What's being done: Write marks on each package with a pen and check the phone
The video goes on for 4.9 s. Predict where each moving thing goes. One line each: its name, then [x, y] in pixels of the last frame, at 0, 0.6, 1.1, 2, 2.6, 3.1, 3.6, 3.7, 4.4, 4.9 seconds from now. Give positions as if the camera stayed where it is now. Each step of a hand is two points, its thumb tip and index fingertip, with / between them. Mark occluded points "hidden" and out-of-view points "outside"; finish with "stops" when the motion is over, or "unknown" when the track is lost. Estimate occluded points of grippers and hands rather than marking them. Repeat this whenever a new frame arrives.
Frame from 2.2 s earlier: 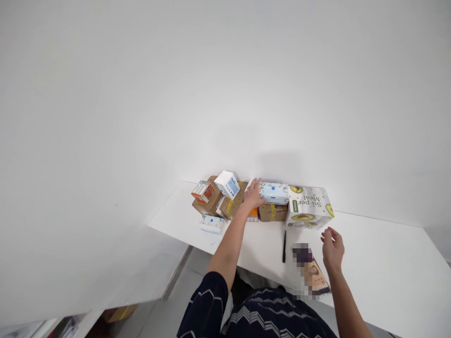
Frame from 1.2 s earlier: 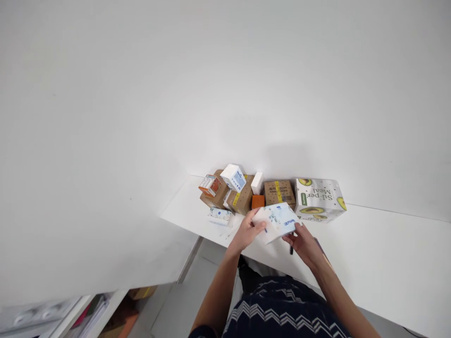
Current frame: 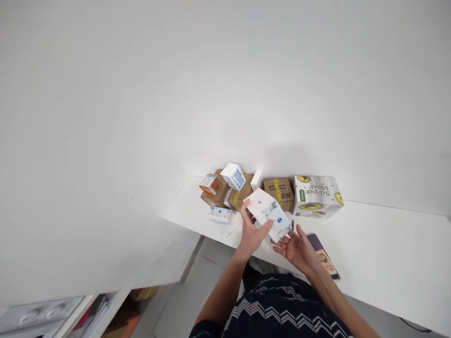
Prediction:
white and blue floral tissue pack: [268, 214] [262, 214] [258, 212] [273, 214] [274, 219] [256, 213] [260, 216] [262, 217] stops
black pen: [292, 225] [290, 234] [288, 237] [291, 228] [290, 231] [289, 234] [342, 261] hidden hidden [294, 241]
left hand: [270, 220]/[249, 200] [244, 207]/[257, 207] [241, 206]/[253, 204] [254, 208]/[257, 206] [262, 223]/[250, 198] [250, 210]/[245, 203] [255, 212]/[246, 206] [258, 214]/[246, 204] [264, 215]/[245, 201] [264, 213]/[247, 200]
right hand: [295, 223]/[283, 231] [286, 239]/[290, 238] [284, 241]/[286, 243] [279, 228]/[298, 207] [290, 220]/[283, 227] [291, 223]/[290, 211] [373, 247]/[314, 217] [346, 248]/[317, 225] [283, 233]/[280, 231] [281, 231]/[276, 229]

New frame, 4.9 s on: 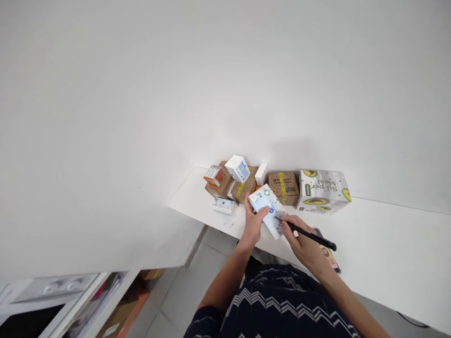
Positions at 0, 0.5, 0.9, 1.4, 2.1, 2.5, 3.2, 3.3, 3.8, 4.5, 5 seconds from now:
white and blue floral tissue pack: [268, 210] [268, 209] [262, 205] [260, 205] [258, 203] [255, 203] [262, 206] [263, 206] [267, 204] [262, 207] [272, 197]
black pen: [308, 234] [305, 222] [300, 209] [287, 220] stops
smartphone with picture case: [329, 254] [329, 254] [329, 254] [329, 254] [314, 240] [305, 248] [271, 274] [270, 277] hidden hidden [312, 250]
left hand: [268, 206]/[250, 193] [267, 206]/[250, 193] [260, 201]/[243, 191] [258, 201]/[242, 192] [255, 199]/[241, 192] [251, 199]/[239, 194] [261, 205]/[246, 195] [264, 206]/[249, 197] [269, 209]/[252, 197] [262, 205]/[244, 196] [274, 195]/[253, 181]
right hand: [285, 225]/[280, 222] [286, 221]/[282, 220] [287, 218]/[286, 225] [292, 231]/[294, 229] [312, 248]/[318, 238] [313, 237]/[305, 234] [282, 237]/[262, 246] [283, 237]/[264, 246] [290, 233]/[270, 243] [295, 230]/[279, 231] [308, 246]/[308, 243]

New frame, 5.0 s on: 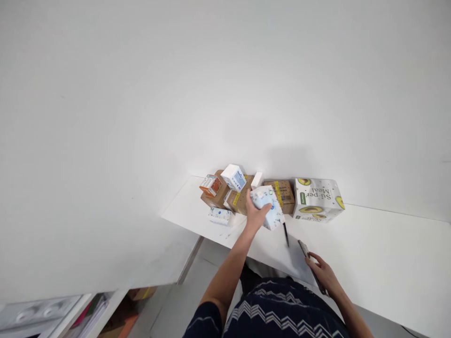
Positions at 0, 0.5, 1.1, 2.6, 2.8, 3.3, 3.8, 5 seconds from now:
white and blue floral tissue pack: [268, 207] [324, 187] stops
smartphone with picture case: [309, 261] [312, 267] [310, 257] [322, 255] stops
dotted cardboard box with yellow tape: [283, 195] [283, 195] [278, 197] [278, 225] [277, 232] [270, 238] [273, 232] [273, 234]
left hand: [270, 204]/[249, 190] [322, 202]/[317, 184] [280, 213]/[275, 199] [257, 220]/[257, 210] [256, 219]/[258, 213] [254, 234]/[257, 233] [257, 233]/[261, 236] [259, 226]/[259, 223]
right hand: [306, 256]/[307, 254] [309, 262]/[308, 259] [307, 259]/[311, 251] [295, 229]/[297, 213] [295, 229]/[295, 216] [284, 252]/[281, 238] [287, 236]/[286, 228] [285, 236]/[284, 230]

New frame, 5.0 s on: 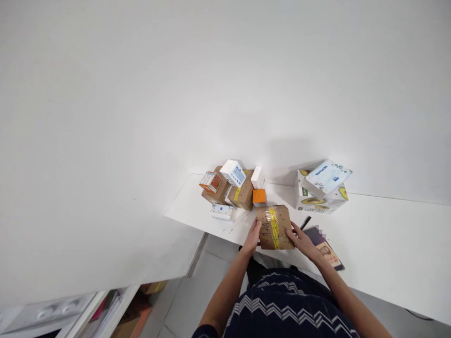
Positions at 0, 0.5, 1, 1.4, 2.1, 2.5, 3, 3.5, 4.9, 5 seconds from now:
black pen: [305, 223] [305, 223] [305, 223] [305, 223] [302, 226] [300, 225] [311, 208] [290, 211] [288, 212] [293, 211]
dotted cardboard box with yellow tape: [275, 227] [278, 223] [282, 227] [282, 225] [273, 230] [272, 229] [265, 219] stops
left hand: [261, 220]/[260, 217] [259, 219]/[265, 221] [282, 238]/[284, 232] [269, 230]/[270, 227] [280, 238]/[283, 233] [287, 232]/[290, 228] [288, 232]/[290, 222] [286, 232]/[285, 230] [285, 233]/[283, 235] [285, 233]/[283, 235]
right hand: [287, 228]/[286, 222] [295, 225]/[288, 226] [294, 231]/[292, 234] [299, 227]/[293, 227] [301, 224]/[305, 226] [296, 220]/[298, 220] [304, 203]/[296, 206] [278, 209]/[278, 210] [277, 209]/[276, 210] [281, 207]/[279, 210]

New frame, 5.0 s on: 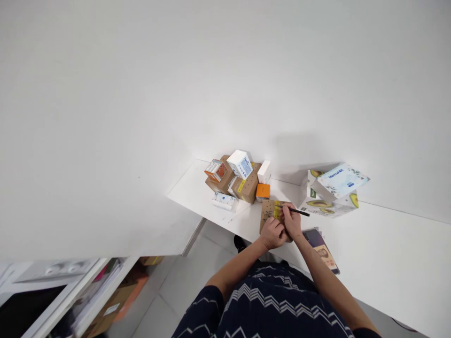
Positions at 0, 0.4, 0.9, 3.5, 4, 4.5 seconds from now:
black pen: [297, 211] [311, 218] [297, 224] [297, 228] stops
smartphone with picture case: [322, 251] [322, 251] [322, 251] [271, 222] [272, 222] [304, 231]
left hand: [284, 231]/[283, 232] [284, 231]/[283, 231] [284, 231]/[283, 231] [286, 218]/[283, 205] [294, 222]/[298, 211] [292, 234]/[293, 224]
right hand: [285, 206]/[282, 208] [302, 218]/[301, 225] [300, 231]/[303, 228] [276, 215]/[266, 211] [277, 214]/[265, 211] [310, 223]/[293, 221]

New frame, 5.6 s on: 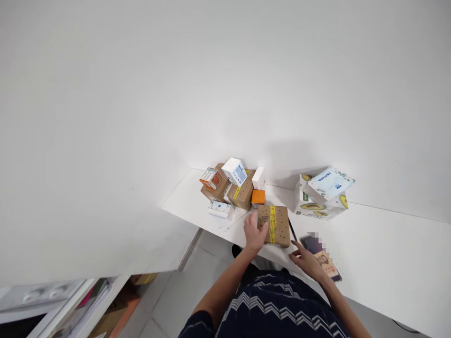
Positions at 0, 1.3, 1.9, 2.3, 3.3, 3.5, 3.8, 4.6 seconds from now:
dotted cardboard box with yellow tape: [273, 225] [278, 208] [283, 191] stops
small orange carton: [258, 198] [258, 198] [258, 198] [257, 193] [274, 218] [277, 217] [274, 215] [278, 220]
right hand: [291, 253]/[290, 241] [287, 235]/[289, 224] [287, 222]/[291, 213] [286, 242]/[284, 236] [282, 219]/[276, 215] [288, 218]/[277, 217] [288, 222]/[276, 213] [290, 224]/[283, 215]

